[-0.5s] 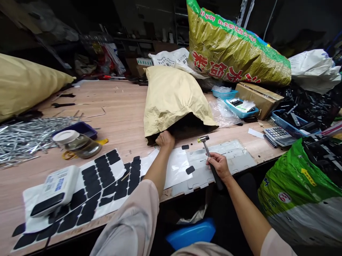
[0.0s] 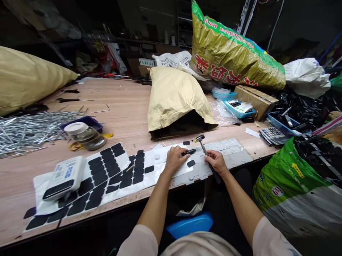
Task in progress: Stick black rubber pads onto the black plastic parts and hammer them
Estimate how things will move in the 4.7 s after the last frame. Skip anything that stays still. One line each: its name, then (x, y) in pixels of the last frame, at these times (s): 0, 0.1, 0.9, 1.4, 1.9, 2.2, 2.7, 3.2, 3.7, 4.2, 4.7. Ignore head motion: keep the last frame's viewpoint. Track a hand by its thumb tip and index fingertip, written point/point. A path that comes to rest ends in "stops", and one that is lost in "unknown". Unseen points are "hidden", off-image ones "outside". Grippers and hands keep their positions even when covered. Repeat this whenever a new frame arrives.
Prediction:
small hammer: (206, 154) (205, 157) (203, 157) (207, 153) (208, 153) (207, 154) (208, 152) (207, 151) (207, 153) (204, 156) (201, 159)
black plastic part: (188, 152) (188, 152) (188, 152) (187, 152) (194, 203) (183, 195) hidden hidden hidden hidden hidden
left hand: (188, 155)/(188, 152) (188, 154)/(188, 150) (187, 154)/(188, 151) (187, 153)/(187, 150) (194, 205)/(195, 201) (185, 197)/(183, 204) (197, 142)/(197, 148) unknown
right hand: (205, 157)/(203, 154) (203, 159)/(202, 155) (201, 161)/(199, 158) (206, 155)/(204, 153) (207, 154)/(204, 152) (206, 155)/(204, 153) (206, 154)/(206, 152) (205, 154)/(205, 151) (205, 157)/(204, 153) (203, 161)/(200, 156) (201, 164)/(199, 159)

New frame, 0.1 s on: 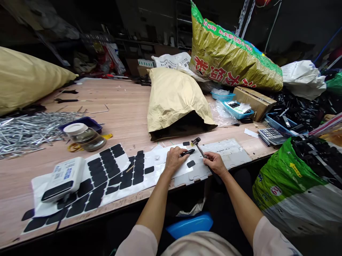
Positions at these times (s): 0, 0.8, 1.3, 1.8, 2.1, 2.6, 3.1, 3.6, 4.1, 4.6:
black plastic part: (188, 152) (188, 152) (187, 152) (194, 203) (183, 196) hidden hidden hidden hidden hidden
left hand: (188, 154)/(188, 151) (187, 155)/(188, 151) (187, 154)/(187, 151) (195, 205)/(195, 201) (185, 198)/(183, 204) (197, 143)/(197, 148) unknown

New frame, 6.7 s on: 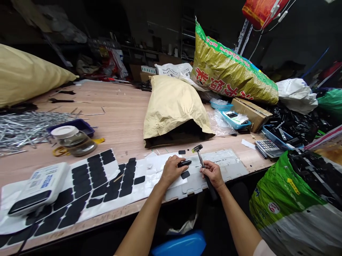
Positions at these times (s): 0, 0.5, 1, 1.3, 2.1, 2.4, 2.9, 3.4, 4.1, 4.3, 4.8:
small hammer: (203, 166) (203, 170) (197, 172) (200, 172) (202, 169) (201, 170) (202, 169) (202, 169) (202, 171) (200, 170) (197, 173)
black plastic part: (184, 164) (184, 162) (184, 162) (184, 162) (176, 209) hidden hidden hidden hidden hidden hidden
left hand: (187, 166)/(187, 161) (185, 164)/(185, 162) (185, 164)/(185, 163) (184, 164)/(185, 162) (177, 213)/(176, 220) (192, 206)/(194, 204) (169, 141)/(170, 139) (180, 152)/(183, 150) (184, 163)/(185, 160) stops
right hand: (202, 169)/(200, 165) (201, 174)/(199, 170) (196, 178)/(193, 172) (198, 176)/(196, 170) (201, 173)/(199, 168) (200, 173)/(198, 168) (199, 172)/(198, 167) (200, 172)/(199, 167) (199, 174)/(197, 168) (198, 175)/(196, 169) (196, 177)/(193, 171)

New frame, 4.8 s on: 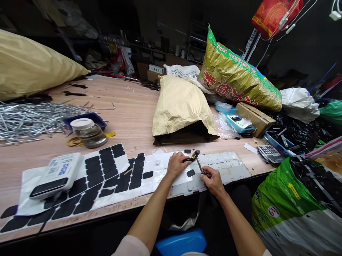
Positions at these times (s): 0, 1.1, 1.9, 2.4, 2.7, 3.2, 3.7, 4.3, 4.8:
small hammer: (203, 172) (206, 169) (207, 169) (207, 169) (207, 168) (207, 169) (206, 170) (205, 171) (209, 169)
black plastic part: hidden hidden hidden hidden (166, 147) (191, 161) (191, 159) (191, 159) (196, 223)
left hand: (190, 161)/(191, 157) (191, 162)/(192, 159) (196, 198)/(194, 202) (164, 141)/(164, 139) (168, 149)/(167, 146) (191, 163)/(192, 159) (192, 161)/(192, 157) (191, 161)/(192, 158) (198, 225)/(197, 226)
right hand: (201, 175)/(199, 170) (205, 171)/(204, 167) (205, 171)/(204, 167) (204, 172)/(203, 167) (205, 171)/(204, 167) (205, 172)/(204, 168) (205, 174)/(203, 169) (203, 175)/(201, 168) (208, 170)/(206, 167)

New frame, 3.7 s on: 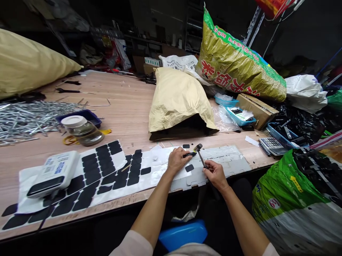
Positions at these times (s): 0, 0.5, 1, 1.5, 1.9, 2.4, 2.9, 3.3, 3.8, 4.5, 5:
black plastic part: (189, 154) (190, 155) (194, 217) hidden hidden hidden hidden hidden hidden hidden hidden
left hand: (190, 156)/(191, 152) (190, 156)/(191, 153) (196, 220)/(195, 221) (182, 204)/(179, 211) (194, 162)/(194, 161) unknown

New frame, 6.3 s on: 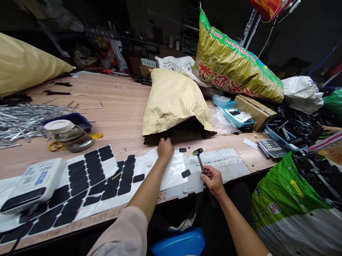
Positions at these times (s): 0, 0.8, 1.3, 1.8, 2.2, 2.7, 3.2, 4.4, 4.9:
black plastic part: (165, 138) (188, 159) (190, 160) (189, 160) (190, 160) (186, 218) hidden hidden hidden
left hand: (168, 144)/(170, 138) (188, 162)/(188, 155) (188, 161)/(190, 159) (188, 161)/(189, 157) (188, 161)/(189, 159) (183, 221)/(183, 222) (175, 152)/(176, 148) (188, 163)/(189, 160) (188, 163)/(189, 160)

